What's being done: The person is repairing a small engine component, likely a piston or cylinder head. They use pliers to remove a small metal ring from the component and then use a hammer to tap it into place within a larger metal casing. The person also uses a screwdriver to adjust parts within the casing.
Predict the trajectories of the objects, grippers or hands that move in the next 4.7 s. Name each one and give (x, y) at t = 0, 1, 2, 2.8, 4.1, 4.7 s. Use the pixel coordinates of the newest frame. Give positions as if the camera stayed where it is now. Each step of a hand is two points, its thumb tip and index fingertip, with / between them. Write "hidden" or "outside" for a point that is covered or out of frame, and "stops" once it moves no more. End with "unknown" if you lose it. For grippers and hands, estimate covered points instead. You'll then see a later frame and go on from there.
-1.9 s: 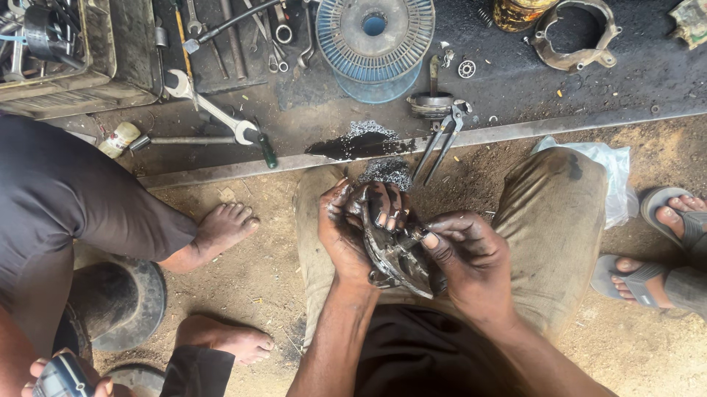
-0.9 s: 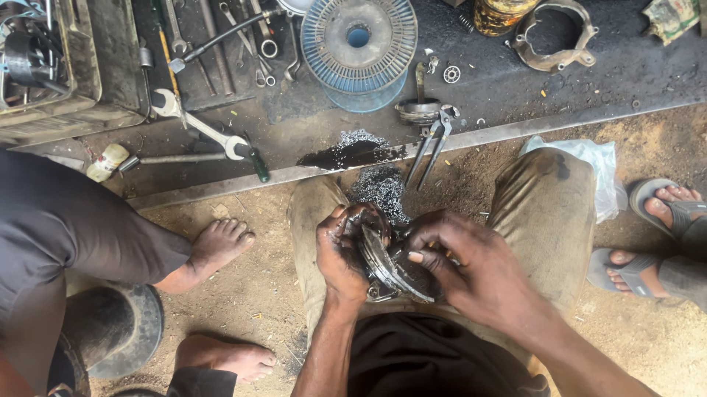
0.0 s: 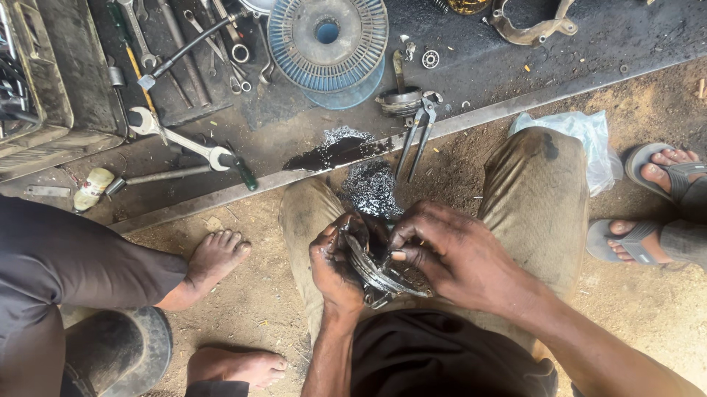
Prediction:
round greasy metal engine casing: (381, 267) (359, 263) (372, 289) (374, 300) (379, 311) (379, 304)
long-handled metal pincer pliers: (420, 130) (438, 123) (471, 302) (461, 312) (458, 319) (459, 319)
left hand: (312, 234)/(358, 223) (345, 251)/(320, 241) (371, 300)/(361, 282) (379, 327)/(366, 303) (367, 352)/(368, 316) (388, 325)/(367, 300)
right hand: (408, 259)/(401, 242) (412, 150)/(433, 149) (527, 353)/(508, 324) (531, 365)/(512, 333) (532, 368)/(509, 334) (542, 368)/(520, 335)

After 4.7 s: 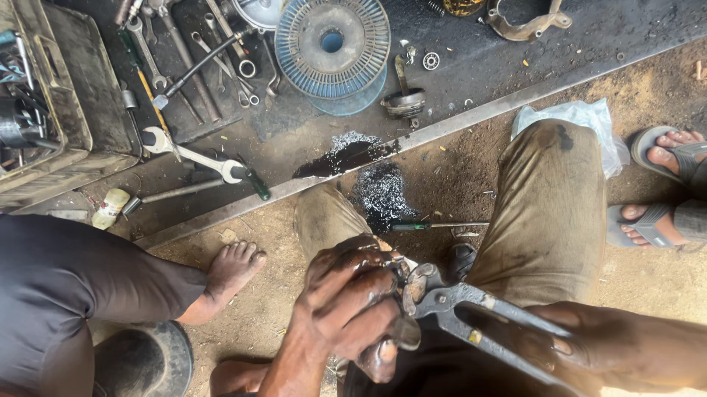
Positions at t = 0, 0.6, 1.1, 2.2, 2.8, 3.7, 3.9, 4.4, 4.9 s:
round greasy metal engine casing: (398, 303) (402, 294) (473, 237) (504, 225) (509, 222) (505, 221) (499, 219) (494, 209) (499, 207)
long-handled metal pincer pliers: (477, 314) (495, 308) (569, 264) (597, 215) (597, 204) (588, 190) (583, 187) (580, 174) (593, 200)
left hand: (409, 323)/(386, 300) (401, 303)/(399, 276) (469, 224)/(466, 204) (496, 205)/(491, 188) (504, 214)/(502, 188) (503, 222)/(480, 183) (500, 218)/(480, 184) (480, 195)/(484, 181) (492, 190)/(492, 180)
right hand: (565, 356)/(538, 326) (569, 340)/(554, 320) (621, 302)/(630, 308) (684, 236)/(655, 216) (675, 210)/(685, 191) (675, 183)/(653, 158) (659, 182)/(640, 158) (659, 182)/(636, 159) (650, 238)/(630, 213)

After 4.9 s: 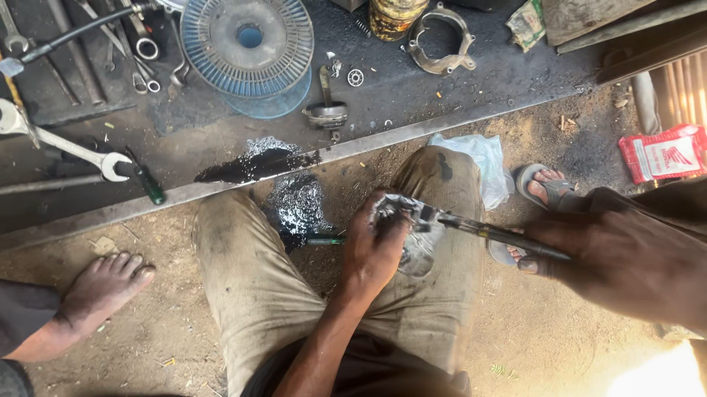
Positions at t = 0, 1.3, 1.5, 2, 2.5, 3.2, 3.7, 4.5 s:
round greasy metal engine casing: (411, 232) (378, 233) (378, 237) (380, 249) (379, 251) (397, 242) (405, 256) (374, 231)
long-handled metal pincer pliers: (486, 230) (451, 256) (449, 255) (460, 257) (469, 264) (486, 261) (490, 261) (440, 243)
left hand: (406, 215)/(407, 206) (361, 230)/(372, 201) (355, 236)/(368, 206) (362, 258)/(382, 222) (380, 283)/(398, 241) (399, 251)/(396, 225) (405, 267)/(397, 222) (354, 218)/(356, 202)
right hand: (525, 266)/(512, 244) (490, 309)/(487, 287) (492, 309)/(484, 278) (504, 297)/(486, 259) (520, 297)/(503, 270) (524, 276)/(508, 261) (509, 266)/(508, 247) (485, 275)/(463, 249)

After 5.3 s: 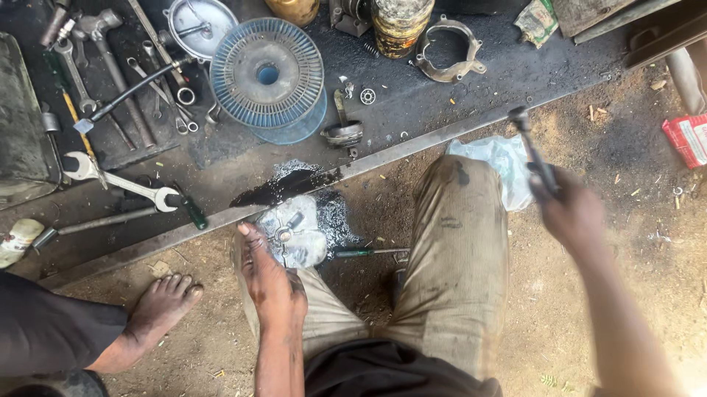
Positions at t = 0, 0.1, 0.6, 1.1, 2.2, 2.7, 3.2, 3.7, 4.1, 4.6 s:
round greasy metal engine casing: (289, 232) (297, 231) (302, 234) (289, 208) (385, 221) (404, 216) (393, 211) (394, 213) (398, 220) (383, 229)
long-handled metal pincer pliers: (532, 152) (503, 149) (405, 160) stops
pale blue plastic bag: (499, 165) (499, 165) (517, 164) (521, 155) (518, 191) stops
left hand: (243, 229)/(261, 219) (252, 232)/(256, 219) (257, 225)/(274, 217) (281, 188)/(297, 190) (369, 250)/(349, 214) (409, 249)/(395, 207) (412, 244)/(405, 207) (383, 242)/(379, 205) (384, 246)/(388, 218) (353, 258)/(343, 227)
right hand: (532, 180)/(534, 176) (505, 177)/(505, 171) (446, 184)/(459, 159) (492, 186)/(516, 179) (416, 252)/(392, 183) (451, 213)/(388, 218) (429, 199)/(376, 206) (447, 227)/(376, 228) (468, 238)/(370, 208) (412, 285)/(383, 178)

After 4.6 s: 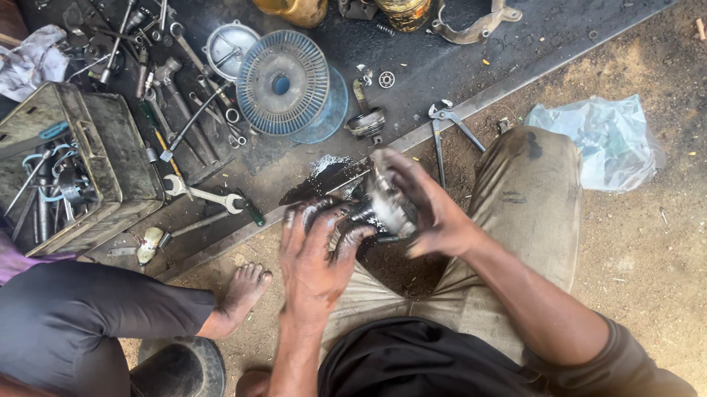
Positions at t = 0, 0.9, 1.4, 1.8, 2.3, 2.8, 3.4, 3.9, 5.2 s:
round greasy metal engine casing: (384, 203) (374, 211) (374, 213) (374, 214) (375, 211) (372, 210) (354, 200) (360, 197) (370, 206)
left hand: (360, 233)/(342, 205) (333, 214)/(347, 204) (330, 207)/(353, 200) (333, 211)/(355, 204) (338, 207)/(354, 205) (332, 206)/(352, 208) (312, 209)/(344, 219) (323, 209)/(354, 206) (346, 229)/(327, 195)
right hand: (406, 258)/(390, 150) (368, 254)/(391, 168) (367, 252)/(395, 176) (363, 259)/(393, 197) (365, 257)/(381, 210) (363, 256)/(372, 206) (357, 238)/(366, 212) (363, 230)/(370, 215) (394, 230)/(388, 223)

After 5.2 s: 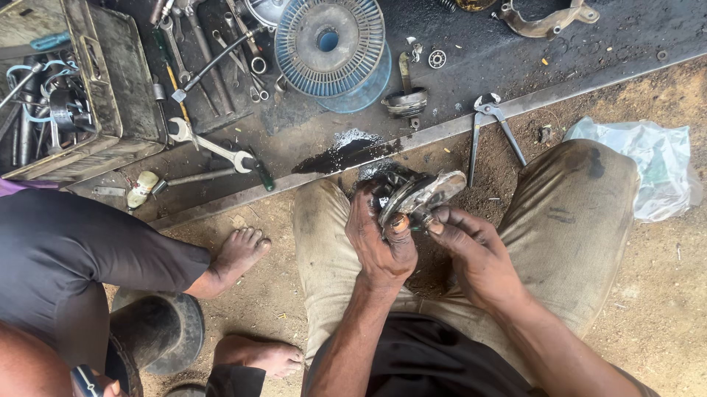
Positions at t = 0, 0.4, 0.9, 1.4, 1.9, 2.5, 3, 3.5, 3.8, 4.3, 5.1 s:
round greasy metal engine casing: (420, 198) (423, 195) (424, 195) (423, 190) (412, 192) (415, 196) (401, 191) (403, 193) (406, 193) (410, 191) (413, 195)
left hand: (398, 220)/(378, 179) (403, 221)/(385, 178) (398, 213)/(390, 174) (383, 198)/(395, 175) (373, 186)/(395, 184) (366, 174)/(381, 185) (377, 183)/(393, 180) (383, 181)/(389, 189) (381, 185)/(398, 187) (357, 185)/(378, 164) (368, 171)/(392, 171)
right hand: (437, 228)/(429, 219) (424, 242)/(438, 215) (426, 231)/(438, 214) (421, 224)/(435, 206) (411, 222)/(424, 206) (413, 222)/(423, 208) (407, 225)/(416, 206) (409, 225)/(419, 207) (414, 224)/(427, 208) (426, 215)/(432, 202) (418, 228)/(423, 210)

